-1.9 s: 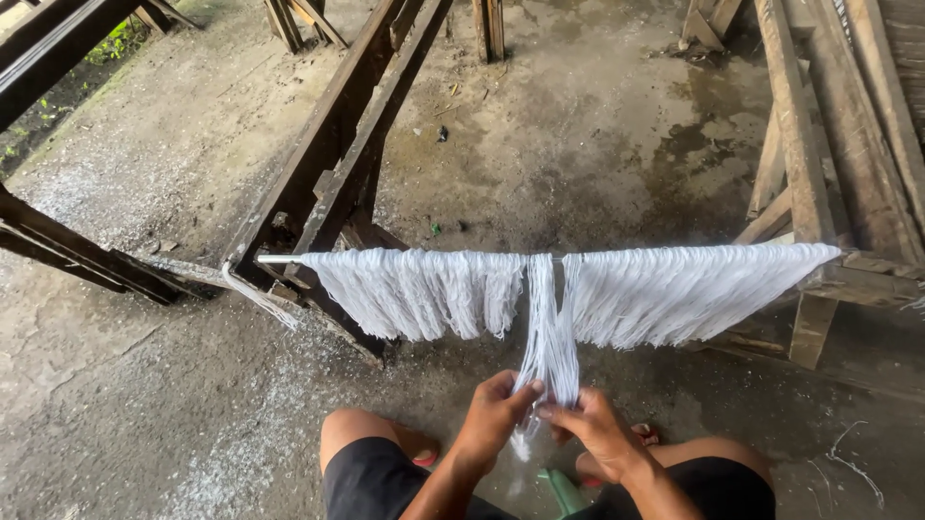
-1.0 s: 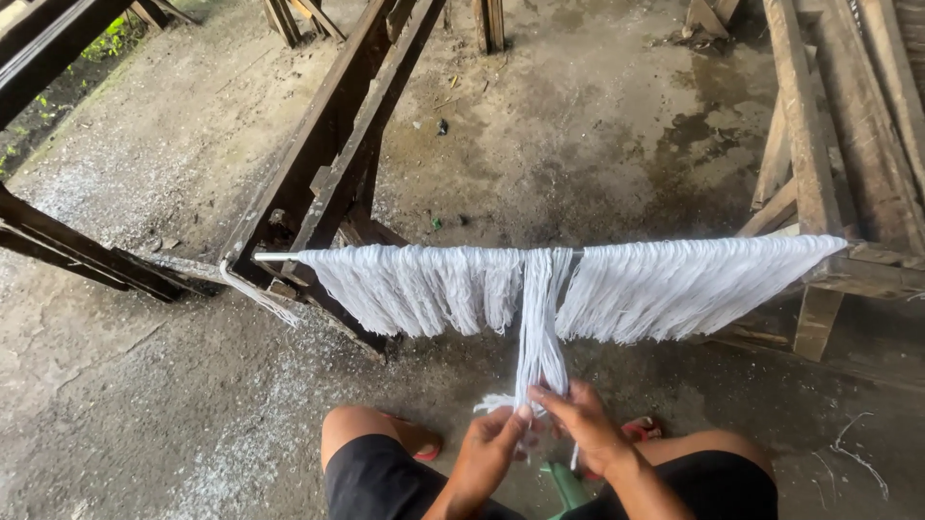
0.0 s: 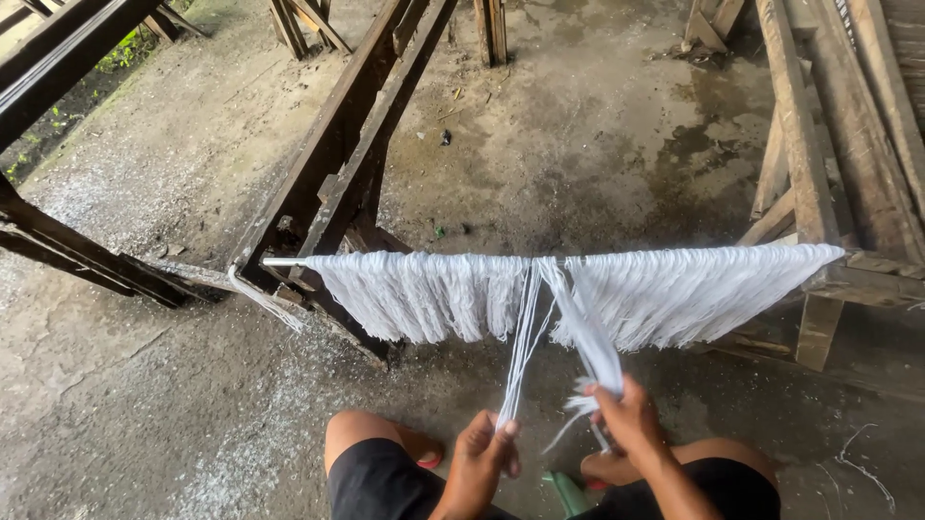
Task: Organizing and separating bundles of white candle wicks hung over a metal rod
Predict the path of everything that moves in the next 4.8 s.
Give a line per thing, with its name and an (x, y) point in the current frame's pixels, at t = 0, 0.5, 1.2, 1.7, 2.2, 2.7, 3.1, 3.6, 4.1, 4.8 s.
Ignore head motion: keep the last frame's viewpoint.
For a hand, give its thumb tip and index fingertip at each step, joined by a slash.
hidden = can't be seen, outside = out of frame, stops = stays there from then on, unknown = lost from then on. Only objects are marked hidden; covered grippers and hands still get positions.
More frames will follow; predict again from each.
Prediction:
bundle of white candle wicks: (575, 332) (557, 345) (642, 329) (583, 301) hidden hidden hidden hidden hidden hidden
bundle of white candle wicks: (502, 298) (502, 298) (502, 298) (509, 299) (541, 303) (554, 312) (567, 337) (570, 344) (573, 353) (577, 331)
left hand: (515, 425)/(509, 442) (527, 432)/(526, 460) (542, 463)/(542, 458) (496, 274)/(514, 251) (522, 272)/(507, 264) (528, 280)/(502, 266) (525, 321)/(495, 301) (493, 384)/(495, 383) (575, 384)/(574, 391) (526, 376)/(538, 384)
right hand: (583, 394)/(591, 384) (548, 413)/(550, 418) (669, 393)/(674, 395) (528, 288)/(533, 270) (548, 283)/(548, 279) (554, 300)/(547, 309) (548, 393)/(538, 416) unknown

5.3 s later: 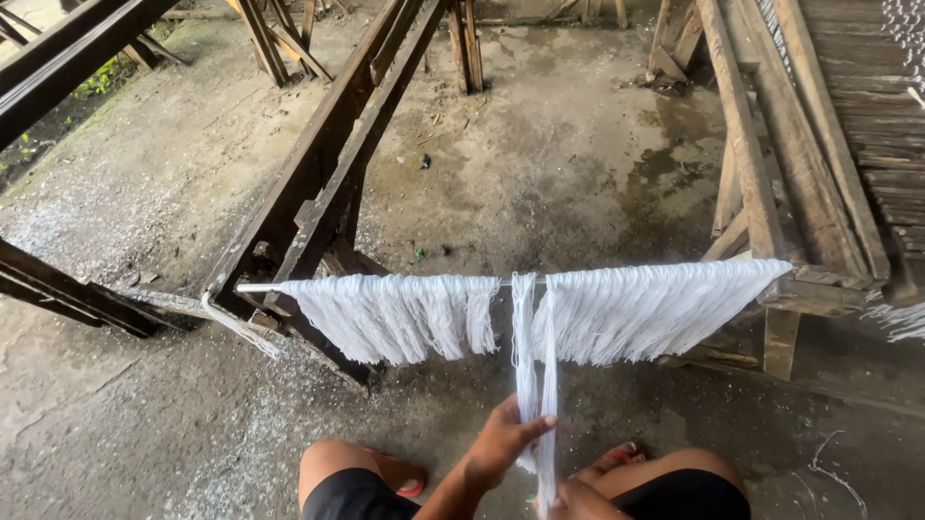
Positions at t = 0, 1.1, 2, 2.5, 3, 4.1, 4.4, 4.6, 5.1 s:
bundle of white candle wicks: (535, 376) (528, 371) (532, 375) (534, 373) (530, 369) (525, 363) (529, 363) (531, 354) (527, 370)
left hand: (554, 418)/(550, 413) (543, 420)/(542, 423) (548, 431)/(548, 428) (533, 434)/(538, 449) (524, 412)/(529, 425) (504, 413)/(505, 416) (499, 421)/(500, 429) (483, 423)/(483, 423) (502, 435)/(502, 439)
right hand: (543, 511)/(543, 504) (539, 476)/(533, 482) (553, 416)/(545, 421) (559, 412)/(551, 417) (542, 431)/(541, 430) (550, 407)/(550, 409) (542, 422)/(533, 429) (587, 407)/(573, 412) (531, 428)/(528, 432)

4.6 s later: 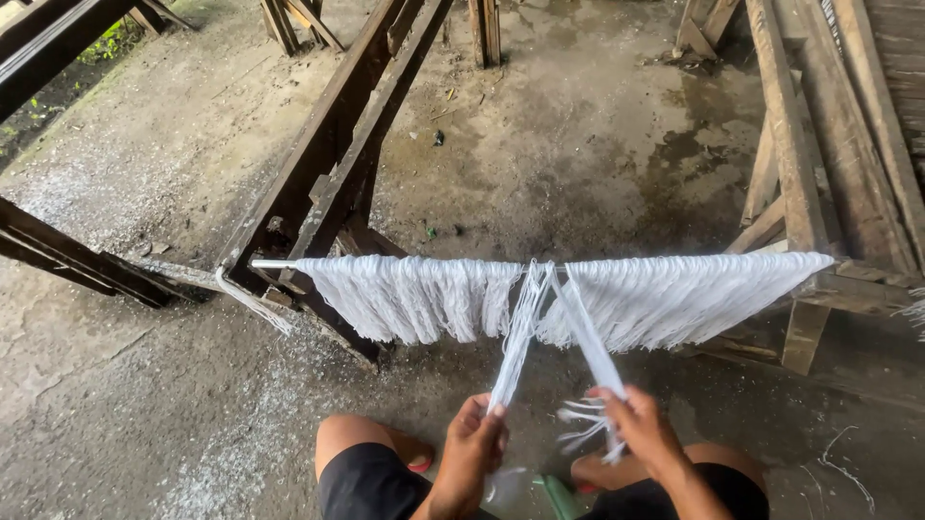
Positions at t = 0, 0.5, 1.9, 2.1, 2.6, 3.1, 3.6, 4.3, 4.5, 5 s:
bundle of white candle wicks: (552, 339) (549, 356) (580, 358) (566, 368) (569, 362) (570, 362) (607, 337) (594, 342) (565, 314) hidden
left hand: (502, 408)/(501, 408) (521, 420)/(521, 425) (493, 426)/(493, 426) (526, 431)/(524, 443) (529, 432)/(530, 444) (529, 428)/(531, 442) (489, 417)/(492, 432) (526, 458)/(527, 445) (487, 377)/(493, 374) (477, 275)/(497, 259)
right hand: (607, 396)/(592, 399) (551, 415)/(546, 419) (594, 413)/(595, 407) (556, 430)/(571, 429) (561, 423)/(551, 428) (556, 425)/(551, 424) (644, 390)/(633, 389) (602, 429)/(617, 413) (600, 433)/(616, 429) (542, 282)/(547, 276)

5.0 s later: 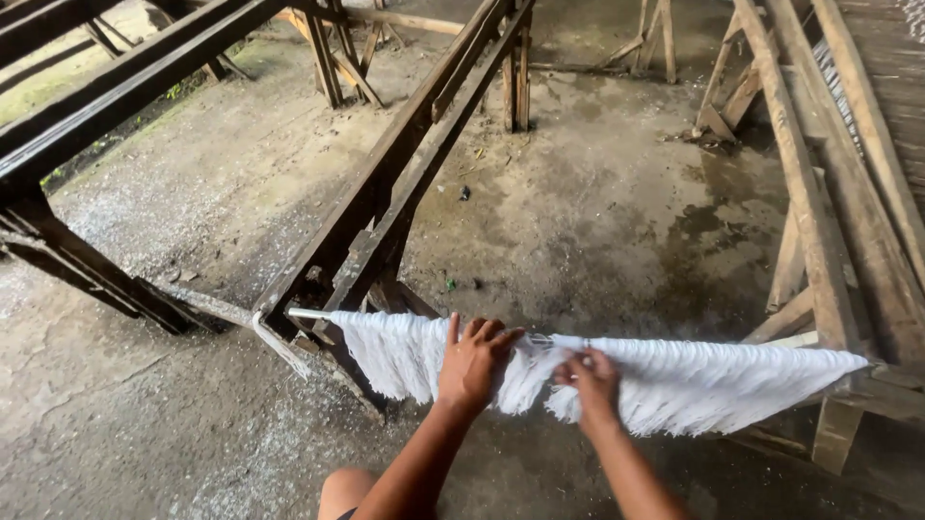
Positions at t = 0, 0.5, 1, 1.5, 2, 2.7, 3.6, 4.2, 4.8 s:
bundle of white candle wicks: (532, 371) (557, 387) (577, 415) hidden hidden (589, 429) (583, 447) (586, 408) (576, 437)
left hand: (504, 345)/(525, 330) (501, 363)/(510, 334) (521, 359)/(518, 323) (525, 462)/(523, 494) (561, 456)/(559, 459) (535, 467)/(533, 472) (593, 478)/(593, 509) (531, 454)/(536, 469) (587, 484)/(577, 478)
right hand: (566, 355)/(571, 348) (580, 359)/(577, 365) (554, 462)/(553, 465) unknown

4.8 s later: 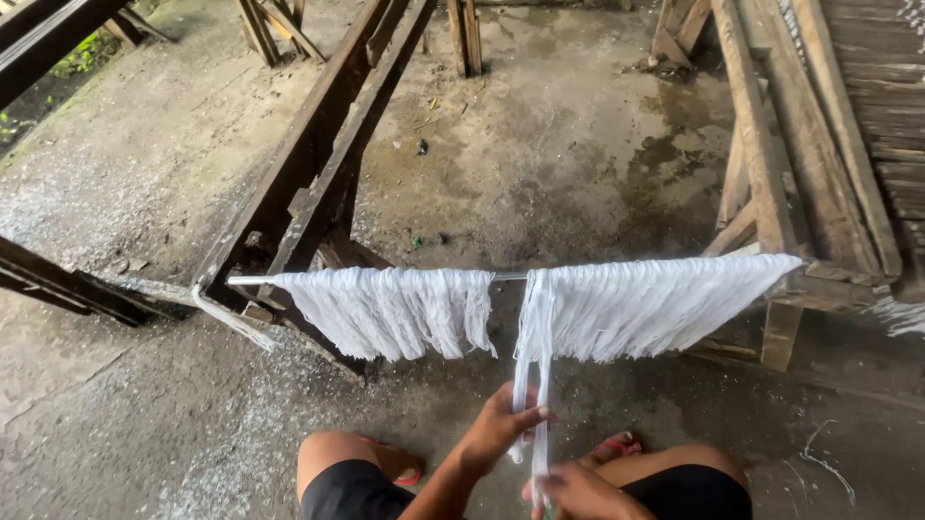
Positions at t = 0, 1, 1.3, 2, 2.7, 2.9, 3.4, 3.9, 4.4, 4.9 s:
bundle of white candle wicks: (535, 368) (539, 365) (540, 370) (518, 361) (522, 358) (514, 366) (528, 369) (525, 366) (519, 381) (514, 368)
left hand: (545, 409)/(537, 405) (533, 427)/(528, 421) (555, 420)/(548, 431) (505, 413)/(504, 414) (504, 409)/(500, 425) (504, 427)/(508, 435) (515, 432)/(522, 447) (506, 440)/(507, 453) (525, 456)/(532, 473) (503, 453)/(513, 472)
right hand: (538, 472)/(534, 499) (574, 416)/(569, 424) (555, 438)/(544, 434) (601, 409)/(591, 421) (621, 426)/(611, 433) (607, 422)/(601, 422) (537, 433)/(541, 436) (587, 423)/(581, 423) (531, 416)/(524, 416) (584, 403)/(587, 397)

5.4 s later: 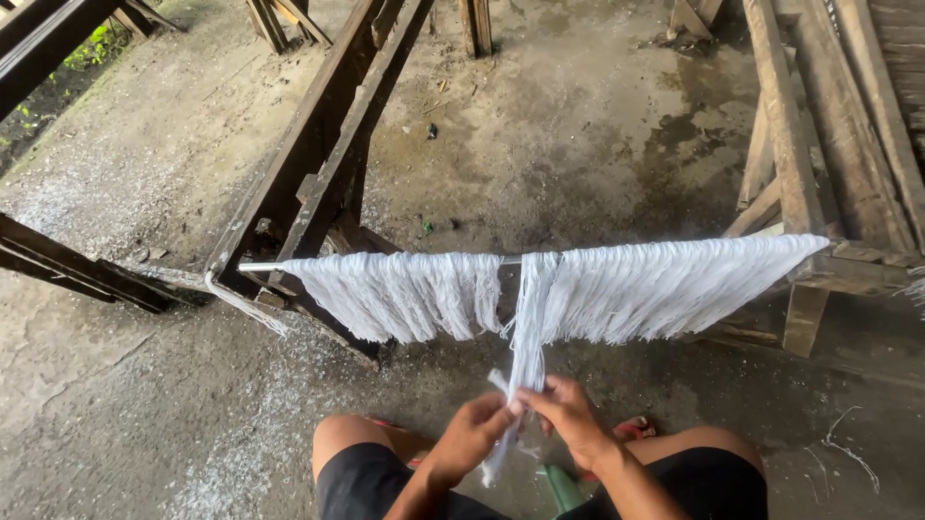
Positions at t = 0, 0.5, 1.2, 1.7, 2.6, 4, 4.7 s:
bundle of white candle wicks: (528, 354) (539, 355) (543, 346) (556, 340) (556, 345) (540, 352) (564, 346)
left hand: (522, 409)/(522, 427) (523, 383)/(526, 390) (513, 413)/(510, 413) (517, 423)/(505, 432) (500, 438)/(497, 432) (519, 451)/(528, 449) (517, 414)/(513, 419)
right hand: (518, 396)/(521, 402) (530, 402)/(527, 400) (578, 396)/(568, 394) (591, 404)/(593, 411) (582, 418)/(585, 425) (532, 433)/(528, 443) (586, 419)/(581, 405)

